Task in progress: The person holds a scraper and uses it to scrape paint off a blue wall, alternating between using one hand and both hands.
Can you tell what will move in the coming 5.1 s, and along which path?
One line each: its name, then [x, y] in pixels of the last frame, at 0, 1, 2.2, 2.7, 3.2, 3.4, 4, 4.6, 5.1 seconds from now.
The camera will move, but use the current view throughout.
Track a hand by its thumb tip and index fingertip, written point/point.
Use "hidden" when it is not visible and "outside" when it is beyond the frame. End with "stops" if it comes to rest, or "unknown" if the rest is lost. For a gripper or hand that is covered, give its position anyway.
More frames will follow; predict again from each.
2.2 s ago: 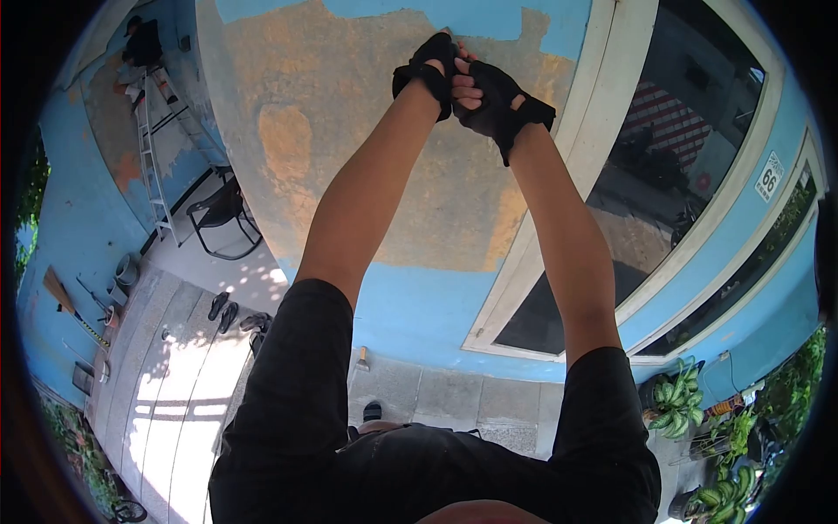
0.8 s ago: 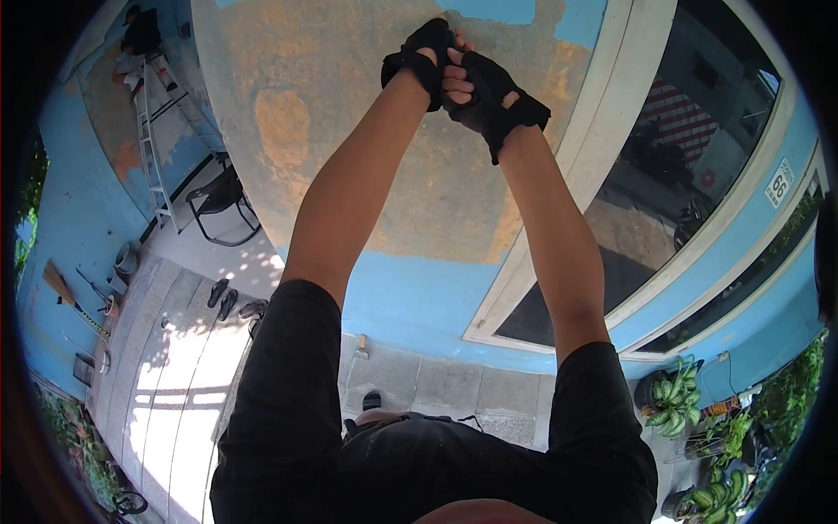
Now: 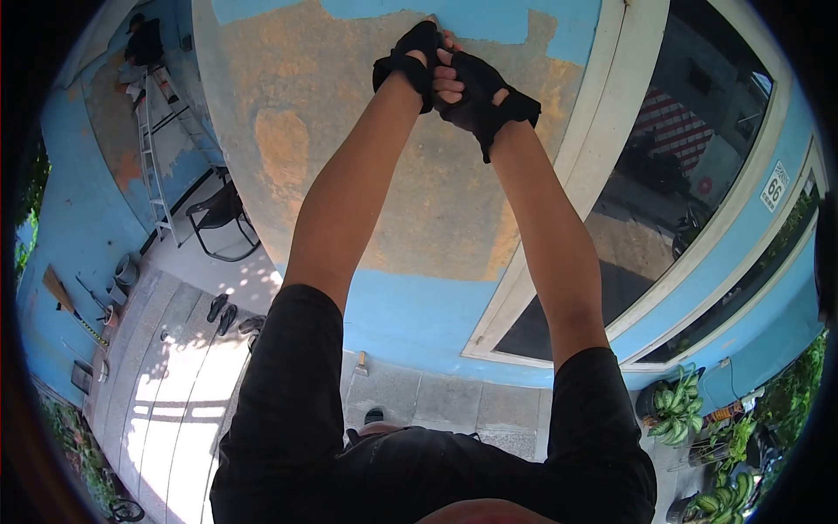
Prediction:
metal paint scraper: [439, 37] [435, 47] [458, 244] [409, 339] [362, 377] [380, 399] [422, 441] [448, 429] [491, 415]
left hand: [434, 24]/[447, 42] [428, 27]/[440, 45] [423, 264]/[422, 261] [418, 356]/[427, 360] [374, 402]/[393, 397] [344, 427]/[364, 428] unknown
right hand: [443, 57]/[452, 53] [433, 55]/[439, 52] [441, 266]/[448, 252] [416, 358]/[422, 341] [365, 400]/[369, 380] [376, 417]/[381, 400] [410, 455]/[418, 440] [445, 457]/[455, 434] [481, 439]/[490, 417]

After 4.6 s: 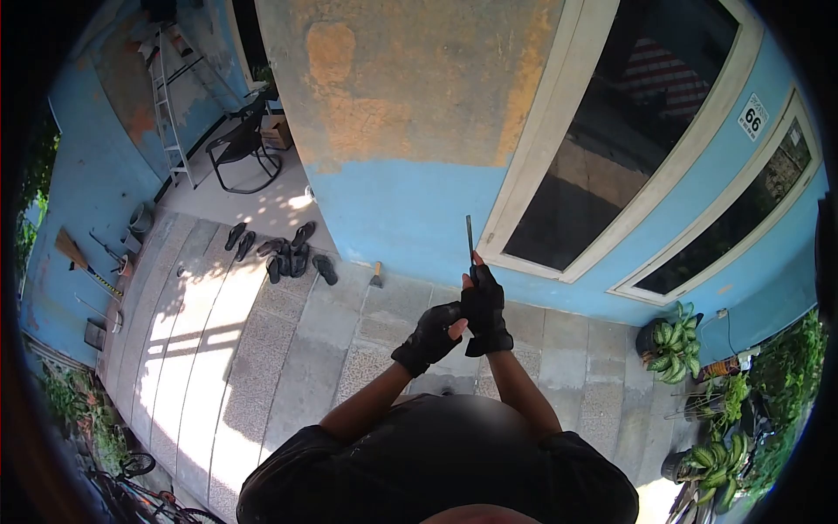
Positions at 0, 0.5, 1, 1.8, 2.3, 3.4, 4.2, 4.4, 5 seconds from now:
metal paint scraper: [471, 249] [507, 246] [475, 227] [456, 97] outside outside stops
left hand: [459, 313]/[462, 322] [461, 295]/[472, 286] [434, 260]/[454, 257] [448, 96]/[468, 107] outside outside outside stops
right hand: [469, 279]/[477, 254] [499, 271]/[506, 248] [470, 248]/[479, 231] [461, 113]/[456, 105] outside outside stops

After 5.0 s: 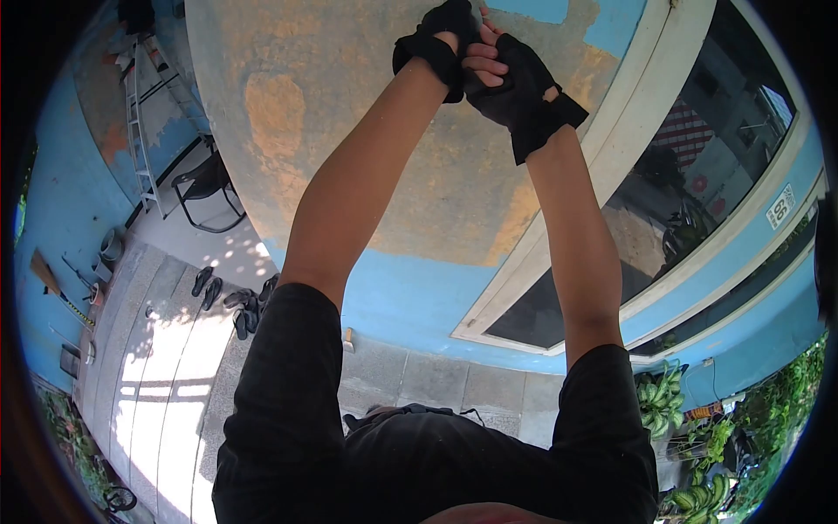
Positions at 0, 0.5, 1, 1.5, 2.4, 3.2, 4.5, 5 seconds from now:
metal paint scraper: [477, 18] [492, 32] [492, 30] hidden hidden hidden [480, 20] [475, 19]
left hand: [470, 1]/[477, 26] [484, 6]/[491, 34] [490, 10]/[503, 38] outside/[478, 19] [480, 11]/[481, 42] unknown
right hand: [484, 25]/[490, 23] [500, 45]/[502, 39] [503, 37]/[506, 33] [495, 27]/[498, 27] [488, 31]/[492, 28] [489, 32]/[494, 31] [482, 26]/[488, 25] [484, 19]/[492, 29]

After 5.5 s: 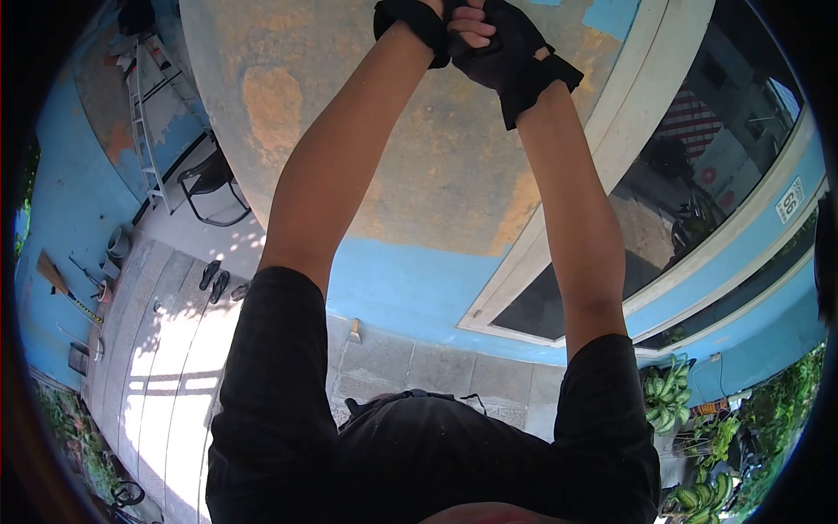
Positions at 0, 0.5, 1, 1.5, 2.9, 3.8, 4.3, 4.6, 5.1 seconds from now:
metal paint scraper: [460, 1] [454, 0] hidden hidden [453, 281] [412, 276] [378, 260] [397, 275] [405, 307]
left hand: outside outside/[457, 8] outside/[447, 18] outside [376, 289]/[414, 298] [410, 311]/[418, 305] [388, 265]/[399, 273] [399, 273]/[406, 282] [394, 269]/[408, 280]
right hand: outside/[477, 4] [461, 8]/[463, 11] [444, 3]/[447, 9] outside [439, 302]/[443, 295] [403, 291]/[401, 276] [360, 282]/[356, 268] [376, 291]/[376, 280] [390, 325]/[393, 309]

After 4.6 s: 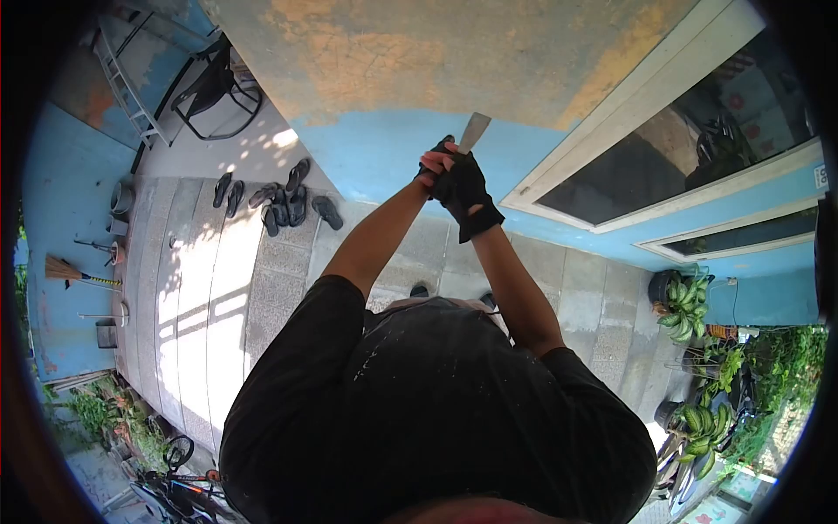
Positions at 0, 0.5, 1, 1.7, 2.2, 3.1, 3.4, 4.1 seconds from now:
metal paint scraper: [469, 141] [476, 179] [550, 167] [542, 145] outside hidden hidden hidden
left hand: [456, 144]/[464, 153] [451, 139]/[463, 152] [483, 153]/[512, 163] [543, 144]/[551, 151] outside unknown
right hand: [446, 161]/[441, 149] [461, 199]/[459, 182] [538, 177]/[537, 166] [561, 171]/[555, 184] outside unknown

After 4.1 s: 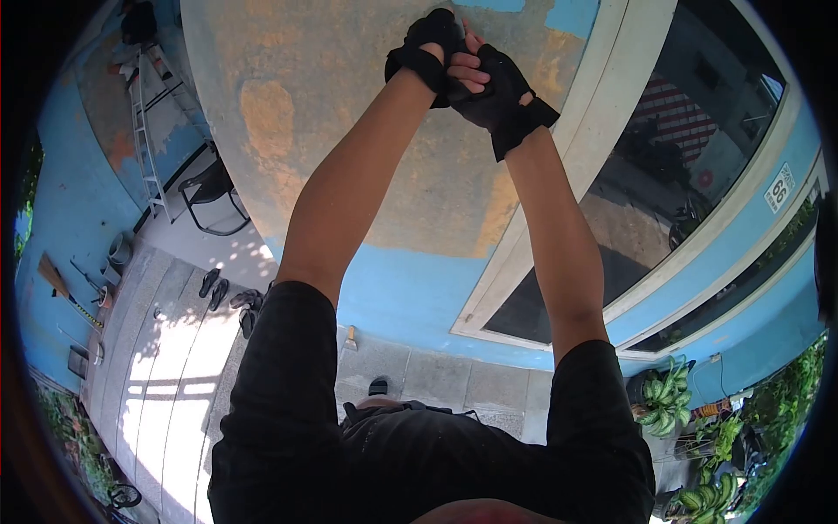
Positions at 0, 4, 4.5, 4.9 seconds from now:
right hand: [471, 34]/[474, 34] [462, 25]/[465, 29] [454, 16]/[459, 27] [452, 15]/[457, 29]

